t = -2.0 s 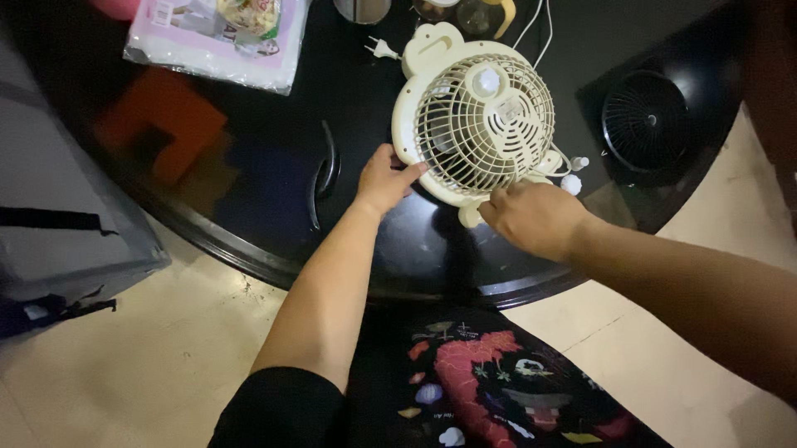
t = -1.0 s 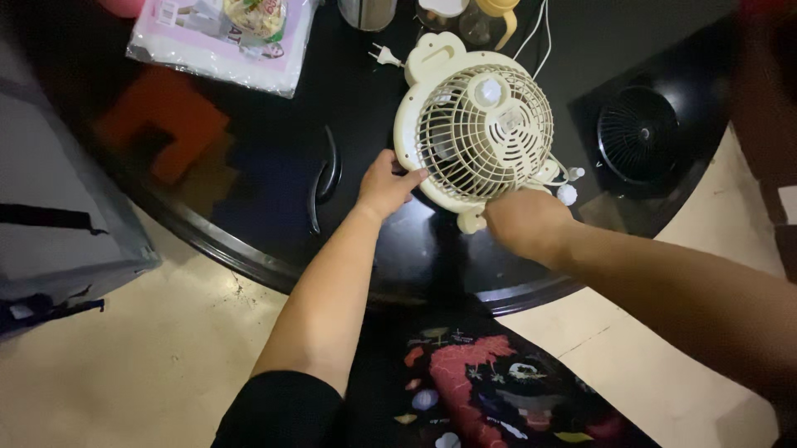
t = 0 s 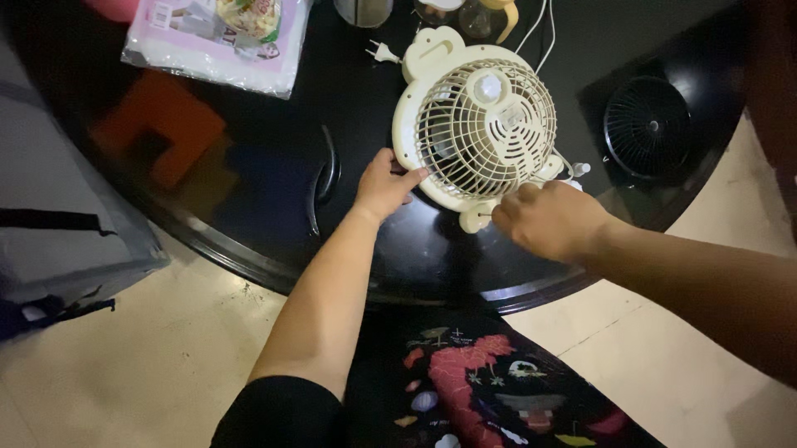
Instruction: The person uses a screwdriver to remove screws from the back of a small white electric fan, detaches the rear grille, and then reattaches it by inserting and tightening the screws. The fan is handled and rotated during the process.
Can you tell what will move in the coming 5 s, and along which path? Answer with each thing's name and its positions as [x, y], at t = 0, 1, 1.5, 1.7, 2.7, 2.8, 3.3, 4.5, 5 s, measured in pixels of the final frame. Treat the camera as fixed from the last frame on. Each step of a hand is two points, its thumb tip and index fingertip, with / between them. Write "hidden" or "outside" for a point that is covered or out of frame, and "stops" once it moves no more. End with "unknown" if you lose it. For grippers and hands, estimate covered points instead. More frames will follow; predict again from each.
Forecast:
cream dog-shaped electric fan: [476, 127] [475, 124] [473, 127] [470, 127] [467, 128] [468, 129] [462, 141] [466, 143] [454, 155]
dark-handled screwdriver: [491, 215] hidden hidden hidden [488, 215] [490, 217] [527, 231] [510, 239] [541, 237]
left hand: [425, 172]/[408, 161] [426, 170]/[408, 160] [424, 173]/[406, 163] [423, 172]/[405, 162] [416, 175]/[400, 164] [416, 176]/[400, 165] [408, 189]/[393, 174] [410, 189]/[395, 177] [408, 214]/[392, 197]
right hand: [523, 230]/[509, 216] [499, 220]/[512, 221] [496, 213]/[515, 217] [493, 216]/[509, 215] [493, 216]/[511, 226] [492, 219]/[512, 231] [530, 228]/[540, 233] [515, 250]/[520, 241] [545, 239]/[549, 234]

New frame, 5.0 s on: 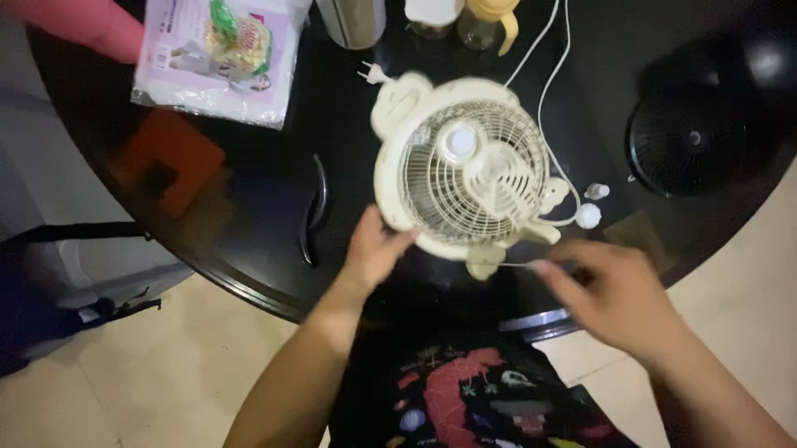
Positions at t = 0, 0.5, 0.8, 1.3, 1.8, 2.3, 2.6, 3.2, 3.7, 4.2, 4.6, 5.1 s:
cream dog-shaped electric fan: [463, 169] [459, 226] [457, 233] [457, 233] [458, 234] [460, 234] [463, 237] [466, 243] [470, 244] [468, 240] [462, 245] [460, 239]
dark-handled screwdriver: [540, 265] [580, 184] [501, 141] [471, 145] [464, 149] [450, 154] [447, 156] [448, 159] [448, 157] [440, 164] [434, 164] [427, 165]
left hand: [415, 230]/[401, 212] [350, 208]/[348, 198] [411, 183]/[407, 172] [408, 190]/[404, 175] [408, 192]/[402, 177] [408, 192]/[400, 178] [409, 193]/[404, 181] [422, 173]/[414, 168] [443, 177]/[441, 165] [438, 174]/[438, 168] [431, 185]/[431, 165] [430, 171]/[433, 162]
right hand: [542, 269]/[551, 262] [574, 187]/[582, 181] [496, 143]/[500, 126] [474, 152]/[474, 140] [467, 155]/[466, 146] [466, 166]/[459, 152] [456, 166]/[455, 154] [451, 160]/[471, 156] [450, 155]/[468, 156] [463, 185]/[463, 168] [440, 185]/[436, 171] [440, 163]/[439, 140]

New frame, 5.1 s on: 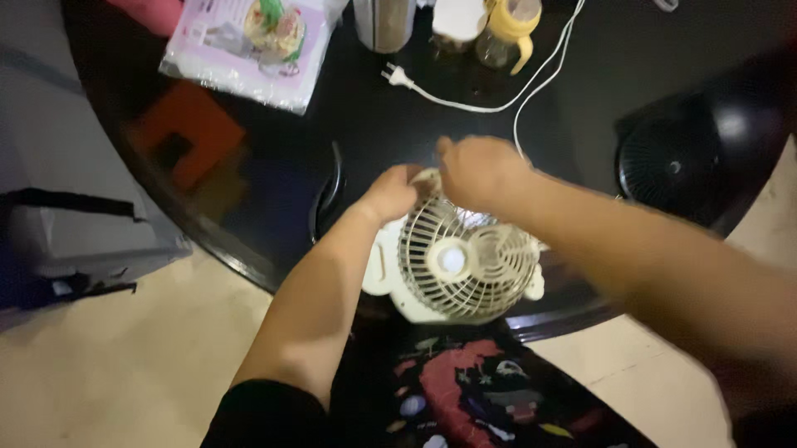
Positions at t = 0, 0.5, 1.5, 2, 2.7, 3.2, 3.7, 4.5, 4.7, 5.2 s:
cream dog-shaped electric fan: [458, 249] [460, 237] [463, 236] [448, 230] [456, 190] [444, 154] [436, 168] [437, 163] [435, 165] [442, 168]
dark-handled screwdriver: [437, 174] [440, 160] [440, 159] [554, 245] [544, 234] [591, 170] [553, 154] [548, 161] [548, 172] [582, 172]
left hand: [436, 182]/[438, 175] [430, 172]/[432, 162] [429, 172]/[422, 163] [393, 177]/[399, 160] [370, 146]/[377, 146] [372, 178]/[348, 137] [366, 190]/[341, 153] [365, 197]/[341, 158] [366, 199]/[344, 157] [345, 179]/[337, 152]
right hand: [451, 173]/[450, 153] [460, 173]/[454, 149] [450, 154]/[463, 157] [525, 254]/[555, 244] [504, 256]/[542, 238] [555, 188]/[571, 187] [527, 175]/[548, 175] [535, 180]/[545, 177] [534, 193]/[549, 185] [529, 194]/[557, 192]

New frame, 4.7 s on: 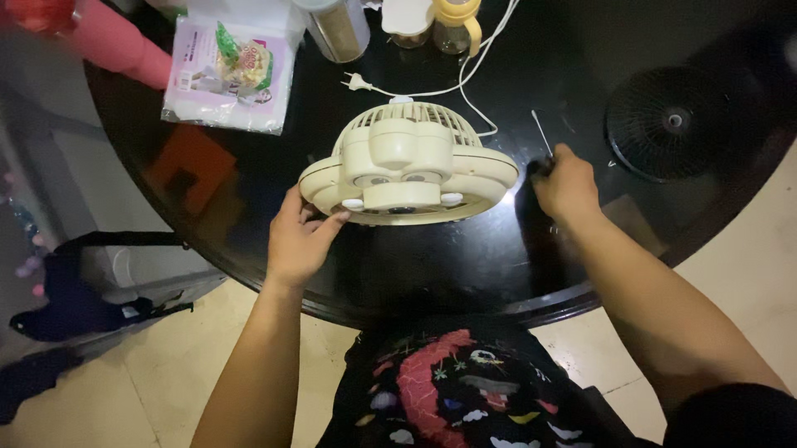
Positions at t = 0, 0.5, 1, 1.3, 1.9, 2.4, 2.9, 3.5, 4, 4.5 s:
cream dog-shaped electric fan: [408, 168] [409, 171] [426, 188] [436, 212] [444, 219] [432, 221] [433, 222] [426, 225] [419, 206] [441, 178]
dark-handled screwdriver: [548, 149] [555, 149] [571, 140] [560, 154] [559, 163] [580, 173] [575, 168] [574, 165] [578, 158] [585, 146]
left hand: [344, 212]/[321, 176] [322, 197]/[315, 173] [332, 176]/[332, 162] [349, 184]/[354, 183] [368, 188]/[367, 188] [356, 234]/[347, 204] [356, 234]/[347, 207] [348, 229]/[344, 208] [343, 218]/[334, 192] [374, 187]/[351, 146]
right hand: [536, 174]/[551, 163] [502, 182]/[533, 174] [523, 163]/[551, 160] [516, 163]/[539, 171] [520, 165]/[540, 177] [522, 192]/[554, 191] [529, 179]/[551, 184] [549, 186]/[551, 182] [528, 183]/[553, 168] [527, 167]/[562, 156]

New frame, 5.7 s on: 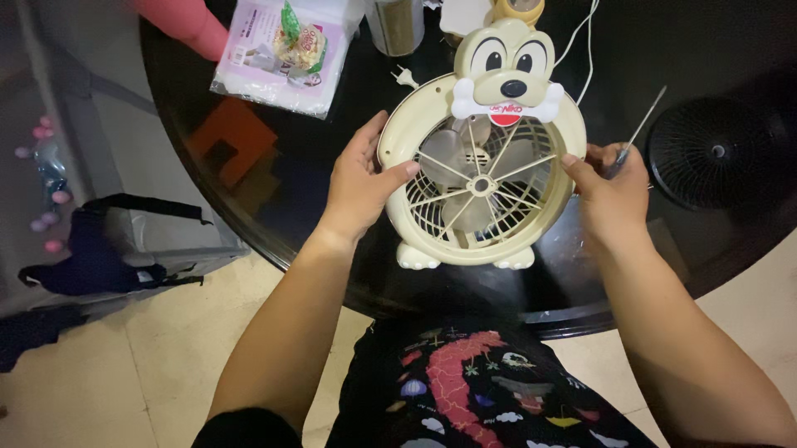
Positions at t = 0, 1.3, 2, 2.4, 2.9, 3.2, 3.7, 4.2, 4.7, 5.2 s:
cream dog-shaped electric fan: [483, 165] [487, 154] [472, 169] [464, 168] [438, 168] [425, 157] [394, 179] [390, 207] stops
dark-handled screwdriver: [626, 148] [639, 163] [622, 190] [590, 232] [535, 271] [541, 220] [514, 211] [485, 225] [483, 229] [639, 187]
left hand: [415, 169]/[386, 113] [404, 189]/[388, 133] [411, 185]/[410, 154] [390, 154]/[378, 120] [433, 210]/[376, 111] [385, 192]/[346, 103] [345, 177]/[329, 131] [325, 185]/[327, 154] [325, 185]/[331, 161] [318, 185]/[324, 161]
right hand: [567, 161]/[602, 158] [566, 180]/[610, 173] [555, 211]/[595, 200] [530, 239]/[565, 215] [505, 280]/[527, 283] [547, 234]/[538, 233] [504, 214]/[500, 206] [479, 231]/[475, 223] [475, 235]/[471, 224] [621, 208]/[615, 199]

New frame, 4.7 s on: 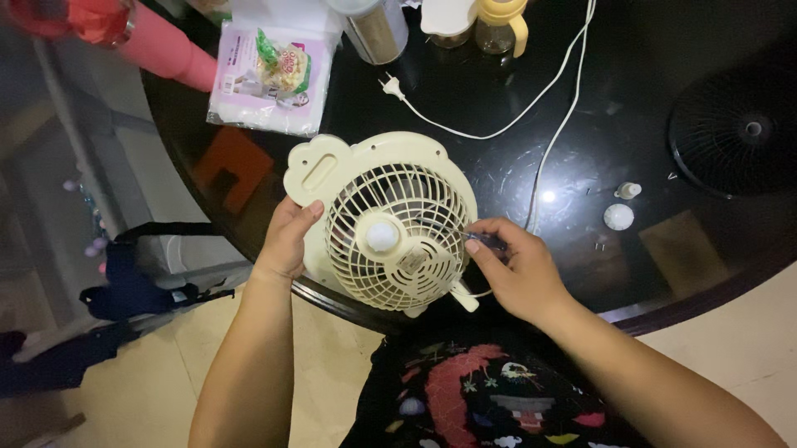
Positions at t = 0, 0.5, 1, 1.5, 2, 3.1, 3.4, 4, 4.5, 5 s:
cream dog-shaped electric fan: [389, 224] [385, 222] [387, 221] [389, 223] [387, 222] [387, 223] [384, 225] [387, 225] [402, 225] [429, 225]
dark-handled screwdriver: [479, 238] [657, 176] [623, 190] [583, 175] [595, 177] [583, 176] [600, 171] [574, 182] [497, 115] [451, 126]
left hand: [319, 205]/[326, 180] [313, 206]/[320, 180] [316, 204]/[323, 177] [320, 205]/[328, 180] [322, 205]/[327, 180] [322, 206]/[327, 180] [319, 206]/[325, 178] [322, 206]/[327, 179] [338, 202]/[344, 173] [374, 188]/[383, 158]
right hand: [471, 245]/[468, 232] [637, 201]/[630, 192] [603, 204]/[612, 199] [587, 183]/[593, 184] [589, 183]/[597, 185] [577, 184]/[586, 183] [588, 178]/[590, 176] [578, 185]/[579, 181] [470, 147]/[468, 135] [439, 153]/[439, 141]

